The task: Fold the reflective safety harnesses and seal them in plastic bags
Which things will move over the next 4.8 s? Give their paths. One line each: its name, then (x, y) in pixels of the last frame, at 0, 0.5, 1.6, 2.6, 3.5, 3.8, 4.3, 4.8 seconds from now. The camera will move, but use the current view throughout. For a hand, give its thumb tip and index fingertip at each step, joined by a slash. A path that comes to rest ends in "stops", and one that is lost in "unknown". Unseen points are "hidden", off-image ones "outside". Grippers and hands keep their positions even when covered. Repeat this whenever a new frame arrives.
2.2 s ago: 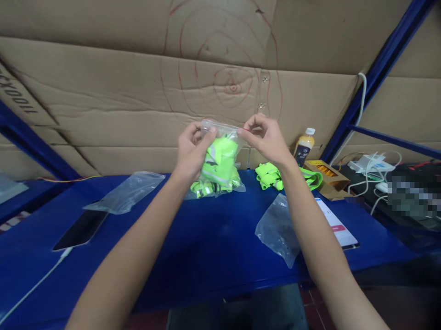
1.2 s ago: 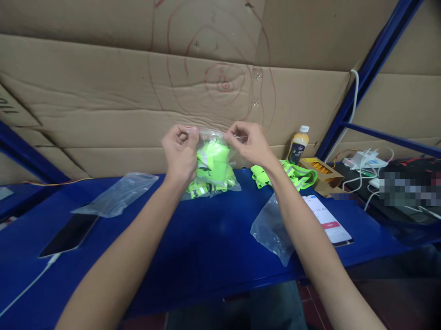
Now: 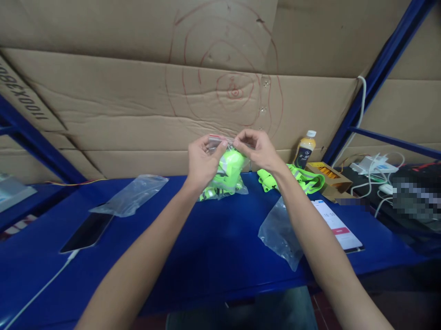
bagged neon green harness: (228, 166) (234, 169) (230, 168) (254, 181) (258, 201) stops
neon green reflective harness: (269, 181) (269, 181) (269, 181) (269, 181) (269, 181) (275, 190) (271, 184) (259, 168)
clear plastic zip bag: (133, 195) (133, 195) (133, 195) (133, 195) (140, 199) (147, 199) (150, 202) (144, 208)
left hand: (233, 142)/(227, 142) (234, 143)/(229, 147) (227, 140)/(224, 143) (224, 169)/(226, 167) (165, 201)/(156, 194) (167, 200)/(160, 192) (169, 199)/(159, 190) (210, 165)/(210, 164)
right hand: (226, 147)/(236, 148) (226, 150)/(236, 149) (234, 149)/(243, 150) (250, 182)/(263, 174) (275, 189)/(278, 181) (270, 193)/(271, 177) (270, 177)/(271, 172) (270, 159)/(268, 156)

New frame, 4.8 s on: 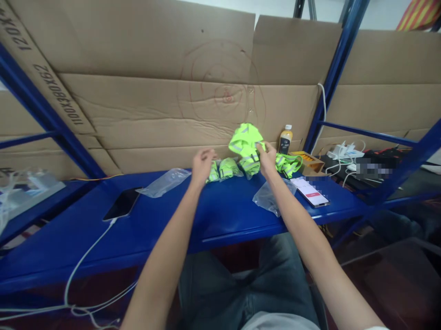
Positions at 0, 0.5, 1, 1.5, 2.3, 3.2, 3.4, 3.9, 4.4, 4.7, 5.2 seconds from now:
neon green reflective harness: (247, 144) (221, 162) (234, 161) (235, 164) (230, 160) (230, 175) (233, 172) (229, 180) (230, 176) (233, 177) (232, 150)
left hand: (213, 150)/(212, 151) (222, 162)/(217, 151) (214, 151)/(219, 161) (233, 173)/(230, 164) (209, 160)/(207, 155) (217, 159)/(219, 158) (222, 164)/(215, 146) (228, 164)/(227, 159) (220, 156)/(218, 157) (223, 160)/(217, 153) (226, 131)/(222, 115)
right hand: (257, 145)/(256, 144) (229, 165)/(229, 165) (246, 166)/(242, 149) (234, 167)/(237, 148) (249, 164)/(243, 160) (234, 167)/(233, 152) (240, 162)/(238, 149) (241, 159)/(242, 155) (240, 163)/(244, 150) (240, 158)/(241, 154) (242, 110)/(242, 109)

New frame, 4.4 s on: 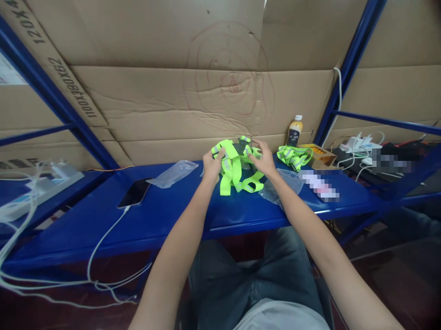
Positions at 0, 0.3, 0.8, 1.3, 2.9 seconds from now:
neon green reflective harness: (237, 166) (240, 167) (245, 142) (247, 129) (241, 165)
left hand: (226, 147)/(225, 149) (230, 152)/(223, 145) (233, 121)/(229, 104) (243, 112)/(230, 91) (234, 152)/(231, 148)
right hand: (247, 155)/(251, 142) (247, 150)/(248, 145) (250, 97)/(249, 97) (237, 90)/(237, 90) (246, 150)/(238, 144)

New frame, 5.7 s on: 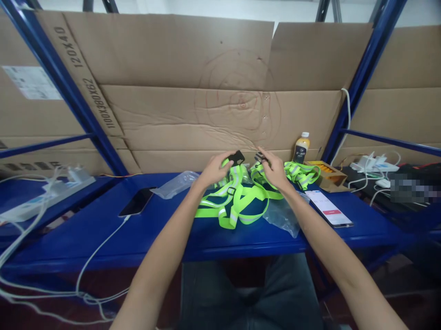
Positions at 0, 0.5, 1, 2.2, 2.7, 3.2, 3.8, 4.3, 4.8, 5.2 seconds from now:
neon green reflective harness: (236, 192) (236, 195) (232, 198) (239, 190) (242, 188) (243, 186) (242, 181) (244, 182) (241, 178) (245, 175)
left hand: (234, 162)/(236, 154) (236, 169)/(241, 164) (239, 177)/(246, 172) (241, 166)/(241, 161) (240, 161)/(240, 155) (244, 173)/(240, 163) (240, 168)/(236, 159) (237, 156)/(240, 165) (241, 175)/(241, 168) (245, 170)/(246, 171)
right hand: (261, 160)/(255, 149) (251, 168)/(248, 164) (248, 177)/(244, 163) (248, 175)/(243, 155) (256, 166)/(249, 164) (249, 176)/(247, 168) (249, 176)/(242, 155) (252, 172)/(244, 168) (244, 183)/(241, 160) (257, 174)/(249, 167)

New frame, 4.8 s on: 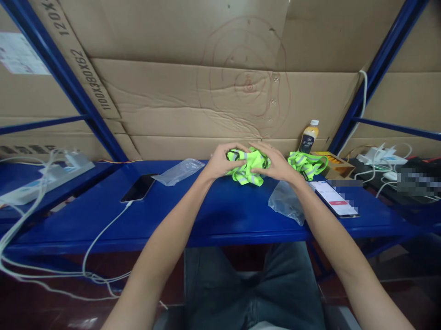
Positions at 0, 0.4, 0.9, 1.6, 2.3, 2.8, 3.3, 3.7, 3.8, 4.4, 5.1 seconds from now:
neon green reflective harness: (247, 165) (252, 163) (246, 157) (254, 159) (254, 162) (289, 139) (308, 139) (275, 152) (274, 153) (259, 161) (252, 163)
clear plastic zip bag: (287, 202) (287, 202) (287, 202) (287, 202) (287, 202) (287, 202) (284, 185) (243, 157) (243, 157) (235, 163) (227, 166)
left hand: (249, 163)/(249, 155) (253, 157)/(252, 159) (247, 159)/(242, 148) (253, 157)/(252, 145) (242, 147)/(252, 147) unknown
right hand: (250, 171)/(248, 147) (264, 162)/(255, 155) (252, 166)/(247, 142) (248, 161)/(251, 152) (247, 165)/(246, 149) (282, 140)/(286, 132) (305, 137)/(308, 132) (268, 155)/(272, 148) (268, 156)/(271, 148) (256, 164)/(259, 156) (251, 164)/(252, 155)

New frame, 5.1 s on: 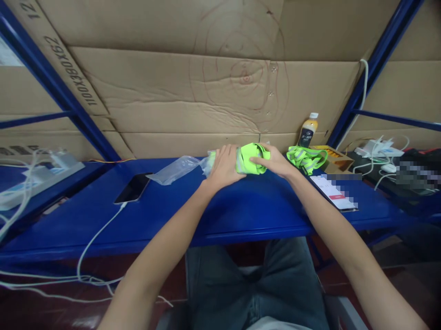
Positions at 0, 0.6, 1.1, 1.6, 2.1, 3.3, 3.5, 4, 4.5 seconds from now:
neon green reflective harness: (251, 159) (251, 158) (251, 163) (249, 161) (249, 165) (243, 165) (229, 168) (223, 168) (235, 169)
clear plastic zip bag: (225, 162) (224, 161) (229, 165) (228, 163) (231, 168) (229, 168) (230, 171) (224, 170) (235, 165)
left hand: (244, 169)/(241, 148) (249, 167)/(240, 148) (251, 173)/(245, 151) (247, 171)/(242, 150) (251, 173)/(248, 153) (247, 174)/(249, 153) (249, 174)/(255, 158) (249, 168)/(250, 147) (241, 145)/(238, 142)
right hand: (249, 160)/(250, 150) (250, 164)/(252, 156) (247, 169)/(250, 154) (251, 159)/(252, 157) (248, 167)/(245, 158) (247, 165)/(248, 164) (248, 171)/(251, 174) (233, 187)/(246, 181) (248, 161)/(250, 165)

